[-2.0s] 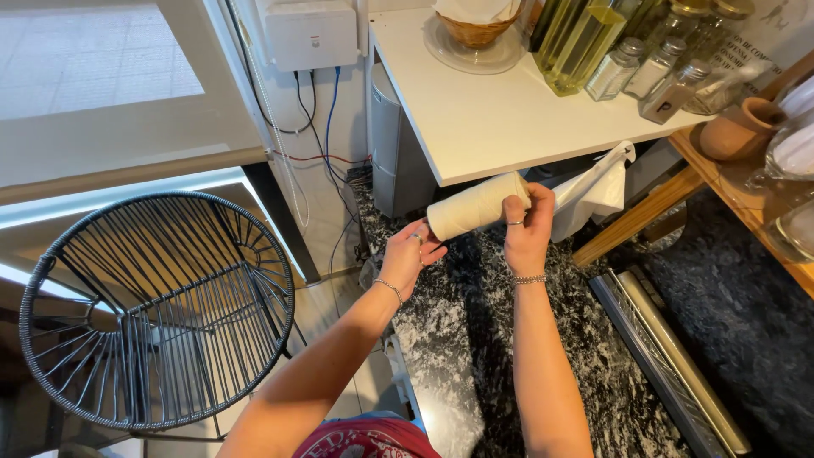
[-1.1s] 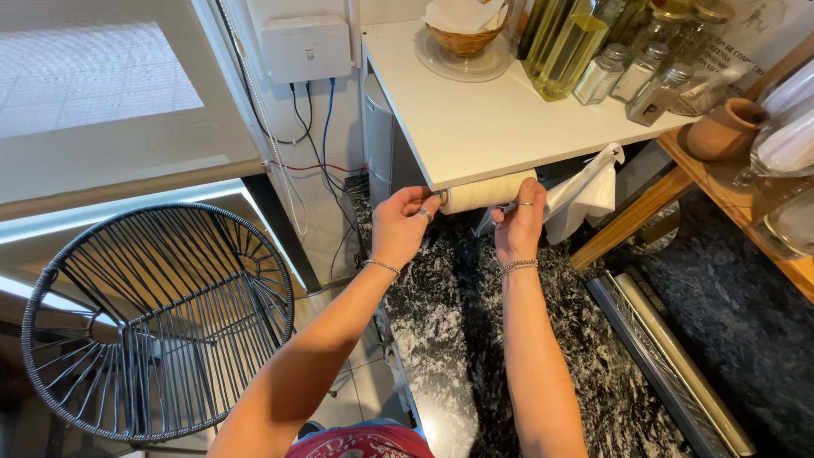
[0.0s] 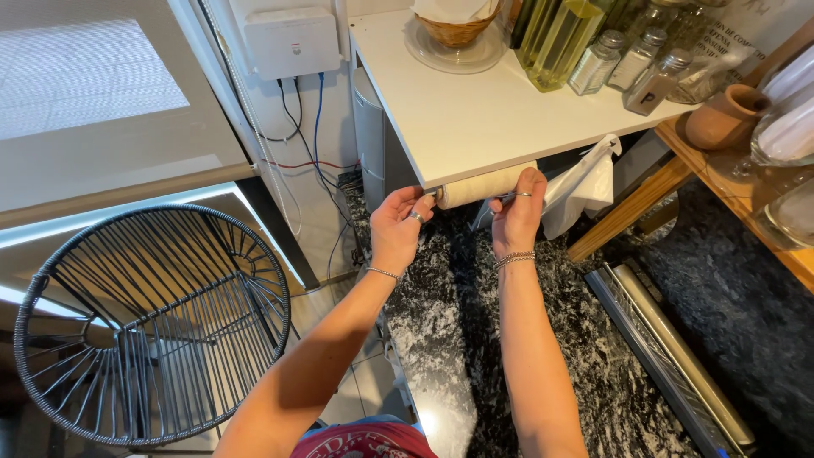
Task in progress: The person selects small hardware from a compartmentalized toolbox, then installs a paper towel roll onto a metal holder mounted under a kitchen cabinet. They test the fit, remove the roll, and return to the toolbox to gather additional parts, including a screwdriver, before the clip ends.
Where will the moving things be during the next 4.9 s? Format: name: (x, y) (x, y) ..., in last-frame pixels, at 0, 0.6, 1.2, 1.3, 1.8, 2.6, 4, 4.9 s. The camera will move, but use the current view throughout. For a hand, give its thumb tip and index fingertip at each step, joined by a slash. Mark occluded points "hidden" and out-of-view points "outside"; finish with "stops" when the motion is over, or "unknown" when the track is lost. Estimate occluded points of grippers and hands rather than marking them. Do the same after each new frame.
right hand: (533, 171)/(525, 175) (511, 178)/(522, 165) (506, 182)/(514, 162) (505, 182)/(512, 163) (509, 183)/(515, 166) (509, 184)/(516, 165) (511, 185)/(520, 168) (506, 190)/(511, 172)

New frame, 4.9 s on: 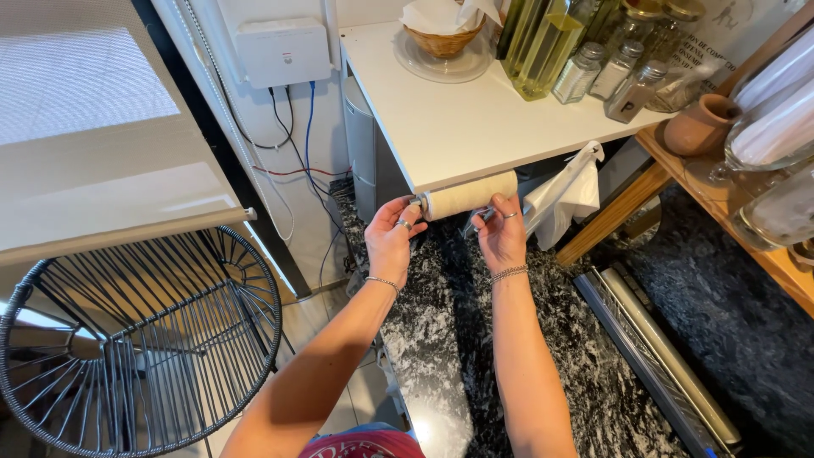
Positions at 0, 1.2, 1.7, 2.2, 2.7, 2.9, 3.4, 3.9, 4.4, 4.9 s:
left hand: (416, 206)/(412, 198) (421, 209)/(424, 223) (407, 209)/(412, 226) (403, 213)/(406, 228) (426, 219)/(421, 215) (424, 212)/(421, 215) (424, 216)/(419, 209) (424, 213)/(419, 206) (414, 203)/(416, 213) (411, 202)/(424, 225)
right hand: (495, 194)/(500, 177) (502, 196)/(503, 184) (511, 198)/(506, 191) (511, 198)/(510, 196) (504, 197)/(499, 194) stops

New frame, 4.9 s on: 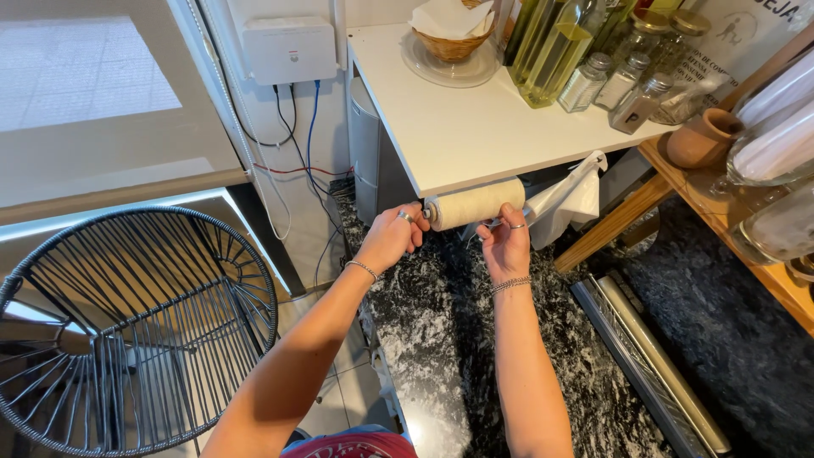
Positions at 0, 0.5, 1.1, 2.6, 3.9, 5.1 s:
left hand: (415, 207)/(427, 230) (417, 207)/(429, 227) (416, 206)/(428, 228) (416, 206)/(428, 227) (418, 212)/(426, 230) (412, 232)/(420, 246)

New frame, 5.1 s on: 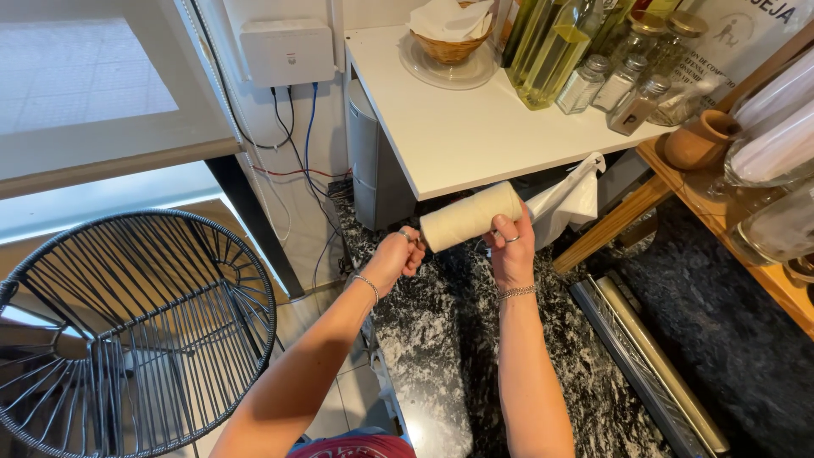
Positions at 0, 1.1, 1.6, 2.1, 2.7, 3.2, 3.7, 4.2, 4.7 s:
spool of white twine: (471, 216) (511, 273) (531, 320) (609, 428) outside outside outside outside outside
left hand: (413, 232)/(421, 247) (460, 294)/(457, 309) (473, 328)/(481, 339) (539, 414)/(551, 432) outside outside outside (711, 341)/(728, 330) outside
right hand: (496, 214)/(504, 196) (506, 290)/(534, 254) (497, 339)/(523, 312) (552, 424)/(592, 434) outside outside outside (785, 328)/outside outside

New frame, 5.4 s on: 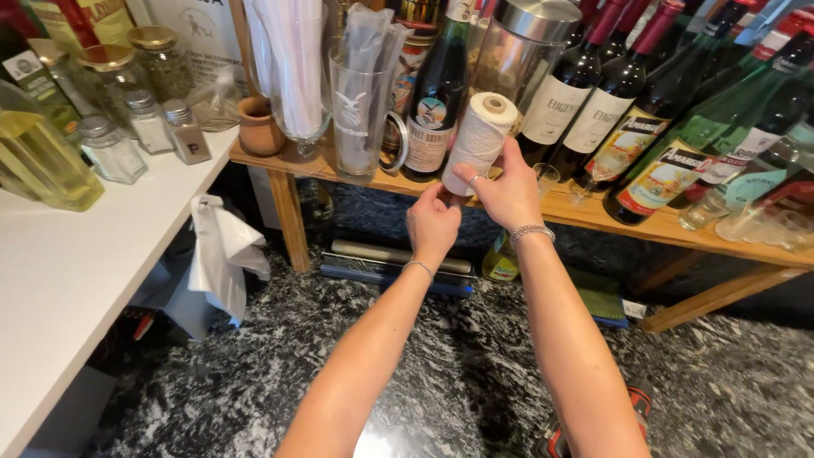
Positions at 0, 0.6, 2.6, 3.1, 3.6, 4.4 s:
spool of white twine: (478, 142) (462, 238) (430, 376) outside outside hidden
left hand: (459, 202)/(451, 188) (428, 290)/(419, 280) (377, 427)/(380, 412) outside outside outside
right hand: (459, 168)/(492, 140) (451, 273)/(473, 242) (405, 400)/(414, 421) outside outside unknown

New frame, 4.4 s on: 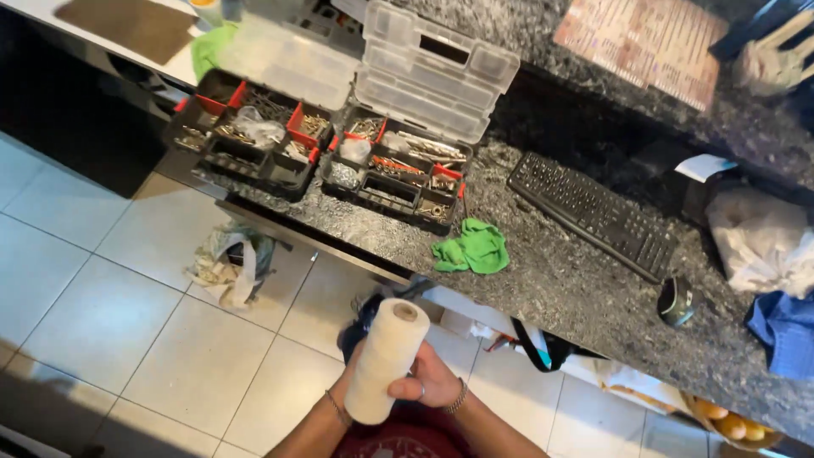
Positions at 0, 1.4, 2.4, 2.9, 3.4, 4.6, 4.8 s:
spool of white twine: (385, 360) (539, 233) (542, 252) (525, 224) (496, 199) (409, 121) (408, 125)
long metal bolt: hidden hidden (418, 101) (297, 100) (274, 90) (355, 145) (356, 144)
left hand: (394, 321)/(386, 343) (450, 198)/(445, 200) (430, 81)/(427, 88) (286, 95)/(291, 95) (259, 78)/(269, 84) (347, 154)/(342, 161) (348, 151)/(336, 163)
right hand: (392, 386)/(373, 352) (515, 233)/(556, 229) (506, 253)/(552, 248) (499, 227)/(536, 213) (470, 201)/(495, 189) (437, 107)/(399, 109) (433, 112)/(394, 117)

